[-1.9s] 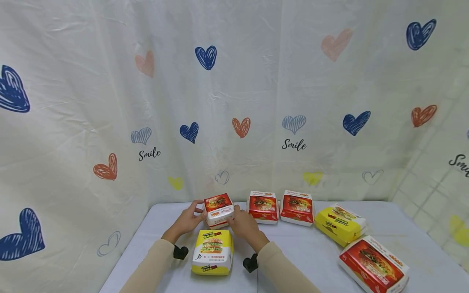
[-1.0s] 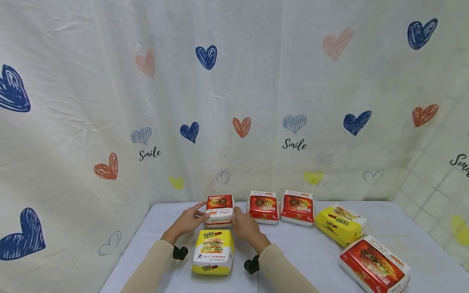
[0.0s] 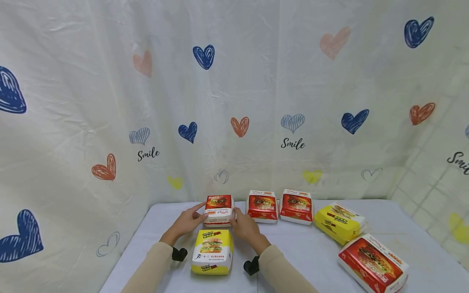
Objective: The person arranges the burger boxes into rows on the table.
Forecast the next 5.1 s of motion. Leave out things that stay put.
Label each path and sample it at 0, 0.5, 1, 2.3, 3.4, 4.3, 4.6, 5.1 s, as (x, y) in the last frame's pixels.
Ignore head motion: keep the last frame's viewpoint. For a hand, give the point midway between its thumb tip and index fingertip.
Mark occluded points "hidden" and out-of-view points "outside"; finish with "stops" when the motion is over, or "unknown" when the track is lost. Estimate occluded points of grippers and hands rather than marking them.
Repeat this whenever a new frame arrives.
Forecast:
left hand: (213, 210) (213, 210) (212, 209) (246, 184) (257, 207) (261, 209) (264, 210) (263, 213)
right hand: (238, 216) (237, 216) (237, 216) (280, 202) (279, 205) (281, 211) (283, 211) (287, 212)

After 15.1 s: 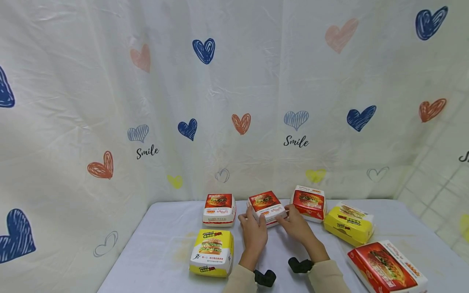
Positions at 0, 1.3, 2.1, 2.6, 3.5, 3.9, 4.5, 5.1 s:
yellow and white burger box: (349, 224) (349, 224) (349, 224) (349, 224) (349, 224) (349, 224) (345, 228) (324, 238)
left hand: (263, 211) (262, 211) (265, 209) (274, 206) (323, 228) (334, 226) (338, 227) (316, 232)
right hand: (287, 215) (288, 218) (290, 217) (299, 210) (360, 199) unknown

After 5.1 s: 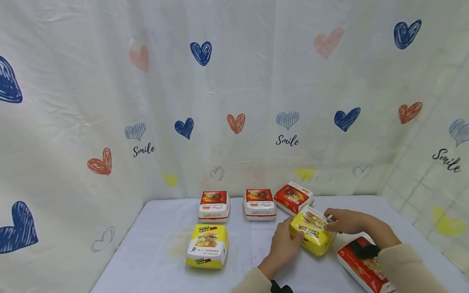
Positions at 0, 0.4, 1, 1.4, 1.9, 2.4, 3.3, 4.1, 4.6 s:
yellow and white burger box: (313, 230) (300, 234) (286, 238) (286, 238) (287, 238) (286, 239) (280, 240) (277, 240) (276, 239)
left hand: (306, 225) (292, 225) (277, 227) (278, 231) (282, 236) (281, 236) (277, 238) (272, 233) (269, 231)
right hand: (330, 225) (318, 231) (307, 235) (304, 225) (299, 220) (298, 222) (296, 227) (298, 232) (298, 234)

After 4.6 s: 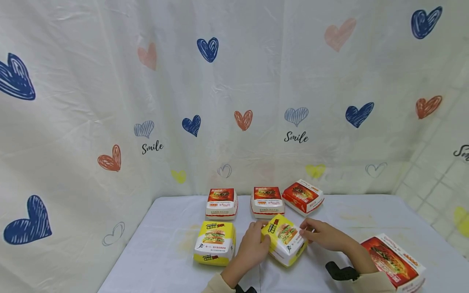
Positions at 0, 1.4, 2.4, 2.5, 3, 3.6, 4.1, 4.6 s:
right hand: (306, 233) (301, 233) (299, 232) (299, 232) (296, 233) (294, 234) (295, 234) (300, 227)

